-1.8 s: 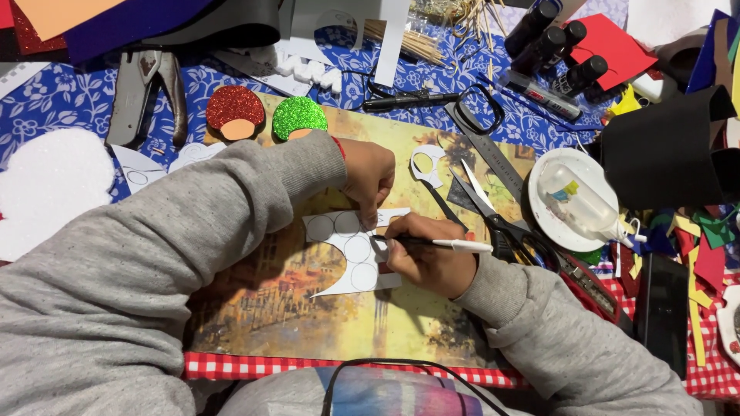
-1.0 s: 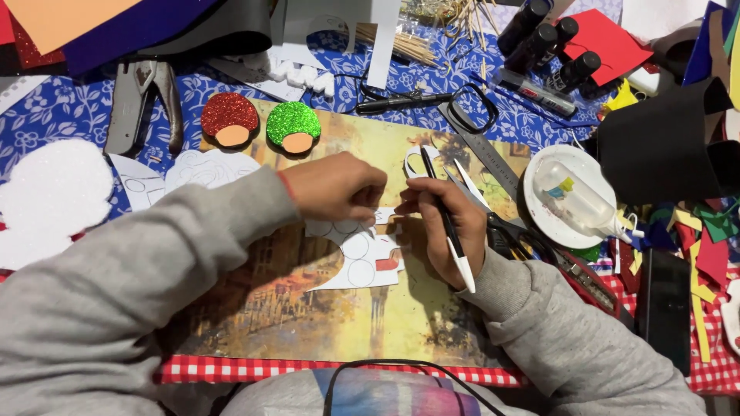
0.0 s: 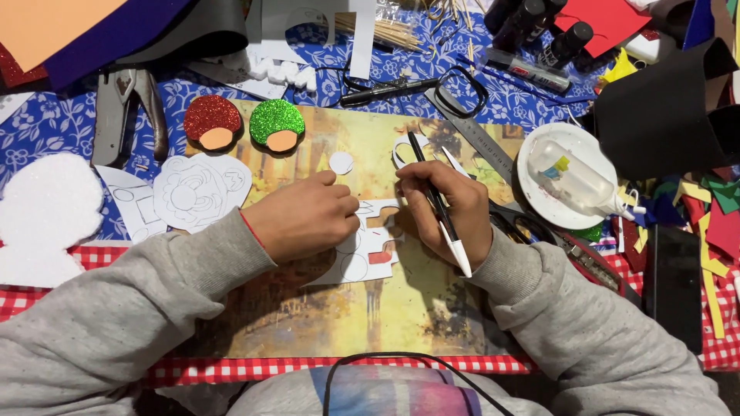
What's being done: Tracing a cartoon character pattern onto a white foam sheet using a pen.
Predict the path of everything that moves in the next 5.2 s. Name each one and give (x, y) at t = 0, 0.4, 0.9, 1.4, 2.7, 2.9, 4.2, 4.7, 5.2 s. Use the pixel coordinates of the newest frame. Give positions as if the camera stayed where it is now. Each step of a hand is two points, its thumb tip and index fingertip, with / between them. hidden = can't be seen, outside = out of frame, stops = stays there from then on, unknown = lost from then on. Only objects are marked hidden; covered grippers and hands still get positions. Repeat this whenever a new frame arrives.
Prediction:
black pen with white cap: (439, 205) (439, 205) (433, 208) (428, 203) (416, 218) (417, 216) (415, 226) (405, 233) (448, 242)
white foam sheet with traced circles: (362, 246) (362, 246) (362, 246) (362, 246) (336, 222) (337, 224) (337, 230) stops
tiny white paper template: hidden hidden (384, 207) hidden hidden hidden (370, 235) stops
left hand: (335, 227)/(331, 224) (341, 226)/(337, 222) (377, 218)/(372, 214) (377, 265)/(361, 257) (362, 292)/(367, 246) (365, 291)/(369, 255) (375, 291)/(367, 239) stops
right hand: (412, 188)/(406, 171) (408, 186)/(404, 173) (391, 208)/(391, 184) (395, 204)/(391, 179) (379, 222)/(383, 196) (381, 217)/(386, 193) (386, 229)/(388, 204) (378, 237)/(381, 212) (408, 212)/(400, 204)

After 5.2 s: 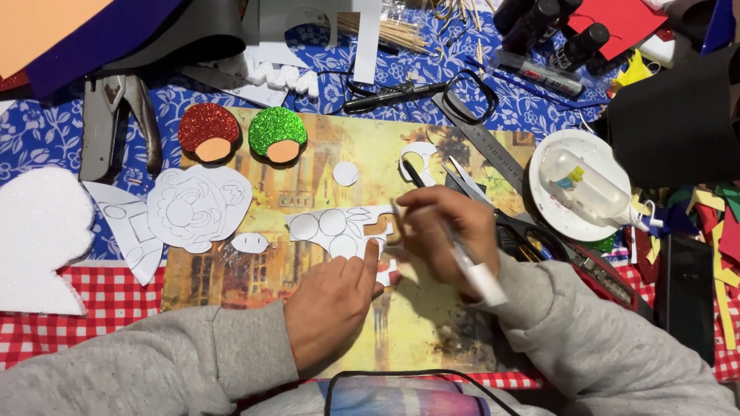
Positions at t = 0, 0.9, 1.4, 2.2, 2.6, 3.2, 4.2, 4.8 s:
black pen with white cap: (456, 245) (425, 216) (426, 216) (433, 208) (434, 203) (418, 235) (412, 227) (449, 244)
white foam sheet with traced circles: (342, 237) (342, 239) (343, 239) (343, 239) (342, 239) (342, 236) (350, 258) (340, 256)
left hand: (380, 292)/(373, 242) (363, 297)/(367, 254) (369, 294)/(369, 248) (358, 294)/(371, 242) (362, 294)/(370, 242) (372, 287)/(370, 240) (363, 231)/(353, 213) (360, 236)/(348, 212)
right hand: (415, 215)/(405, 207) (385, 242)/(380, 233) (385, 241)/(381, 234) (393, 232)/(390, 225) (398, 230)/(397, 226) (385, 231)/(393, 214) (383, 231)/(390, 212) (401, 253)/(397, 249)

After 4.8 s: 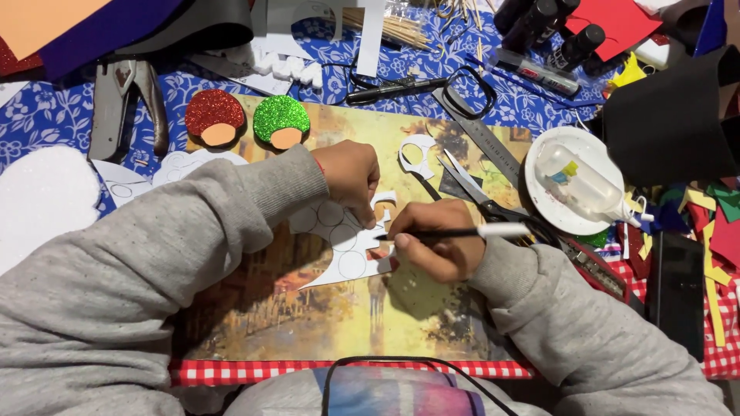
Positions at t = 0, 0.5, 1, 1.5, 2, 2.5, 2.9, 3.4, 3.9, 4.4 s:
black pen with white cap: (451, 233) (433, 238) (431, 238) (441, 229) (447, 216) (450, 199) (430, 206) (427, 206) (428, 207) (419, 212)
white foam sheet with traced circles: (346, 242) (345, 242) (345, 242) (345, 243) (345, 242) (358, 250) (368, 257) (368, 257) (368, 257) (358, 252)
left hand: (365, 227)/(355, 204) (366, 227)/(354, 204) (365, 227)/(353, 204) (365, 227)/(354, 204) (365, 228)/(355, 205) (370, 223)/(363, 215) (367, 235)/(365, 221) (366, 239)/(361, 226) stops
right hand: (404, 241)/(400, 238) (392, 241)/(389, 241) (391, 241)/(391, 240) (403, 237)/(402, 234) (409, 223)/(410, 222) (419, 174)/(407, 167) (402, 186)/(394, 182) (401, 189)/(394, 183) (402, 189)/(395, 185) (387, 210)/(388, 194)

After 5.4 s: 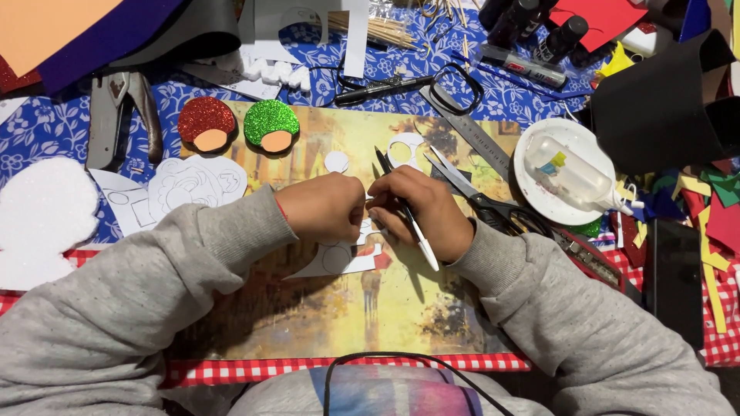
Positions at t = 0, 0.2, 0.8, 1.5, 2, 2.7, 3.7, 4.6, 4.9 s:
black pen with white cap: (407, 209) (407, 209) (407, 208) (410, 212) (434, 220) (417, 214) (419, 212) (431, 202) (405, 242)
white foam sheet with traced circles: (346, 250) (346, 250) (353, 221) (332, 219) (330, 221) stops
left hand: (351, 234)/(346, 228) (353, 233)/(346, 229) (353, 248)/(346, 231) (368, 282)/(358, 234) (368, 286)/(361, 235) (369, 288)/(358, 241) (370, 286)/(358, 234) (368, 283)/(357, 233) (365, 279)/(355, 234)
right hand: (374, 214)/(377, 193) (372, 215)/(378, 192) (373, 212)/(377, 194) (373, 211)/(375, 197) (400, 201)/(386, 178) (372, 234)/(367, 229) (374, 228)/(372, 224) (386, 224)/(387, 223) (384, 227)/(365, 215)

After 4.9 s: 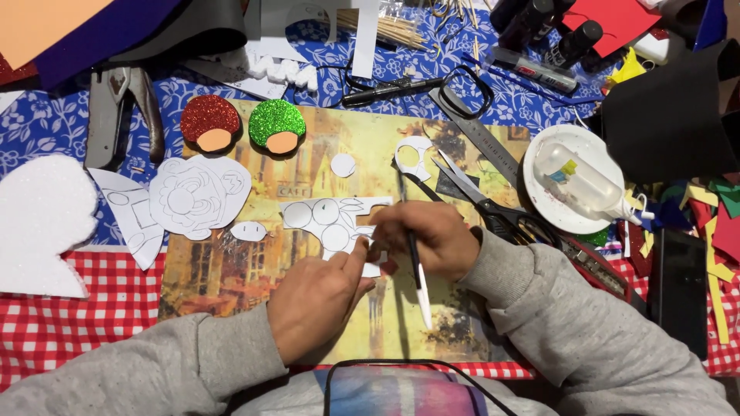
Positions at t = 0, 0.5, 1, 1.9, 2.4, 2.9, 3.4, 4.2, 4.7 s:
black pen with white cap: (414, 252) (405, 255) (404, 255) (438, 248) (426, 244) (421, 244) (432, 235) (425, 223) (419, 222)
white foam sheet with traced circles: (335, 231) (339, 227) (342, 246) (336, 243) (336, 244) (336, 244) (335, 245) (356, 260) (356, 260)
left hand: (371, 288)/(361, 242) (368, 281)/(363, 246) (360, 230)/(350, 218) (356, 228)/(350, 217) (358, 229)/(349, 219) (356, 229)/(350, 220) (359, 236)/(348, 221) (363, 246)/(361, 230) (355, 250)/(351, 236)
right hand: (393, 237)/(373, 223) (392, 244)/(390, 240) (399, 243)/(390, 239) (390, 249)/(383, 240) (379, 251)/(378, 244) (376, 253)/(377, 244) (389, 246)/(392, 243) (392, 207)/(381, 198) (387, 209)/(380, 200)

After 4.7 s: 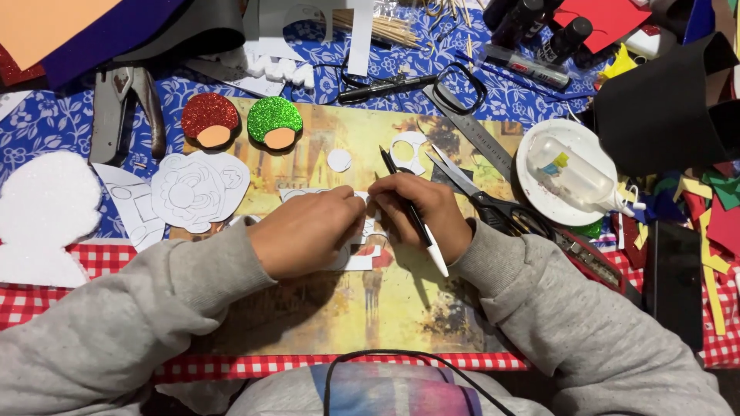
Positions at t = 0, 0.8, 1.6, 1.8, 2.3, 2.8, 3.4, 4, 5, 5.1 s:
black pen with white cap: (414, 211) (414, 210) (411, 210) (411, 210) (444, 244) (417, 227) (416, 232) (423, 226) (458, 213) (434, 236)
white foam sheet with traced circles: (354, 248) (355, 245) (335, 229) (334, 230) (335, 233) (336, 231) (336, 232) (336, 230) stops
left hand: (352, 239)/(347, 226) (353, 240)/(350, 230) (371, 300)/(369, 249) (372, 292)/(357, 239) (374, 298)/(358, 248) (374, 296)/(357, 247) (376, 297)/(357, 248) (373, 296)/(358, 243) (372, 285)/(358, 239) (368, 277)/(356, 250)
right hand: (383, 199)/(376, 190) (377, 201)/(373, 193) (377, 207)/(375, 193) (375, 206)/(373, 192) (384, 231)/(370, 224) (377, 242)/(364, 234) (372, 246)/(361, 236) (384, 237)/(374, 234) (405, 212)/(392, 213) (396, 210)/(377, 209)

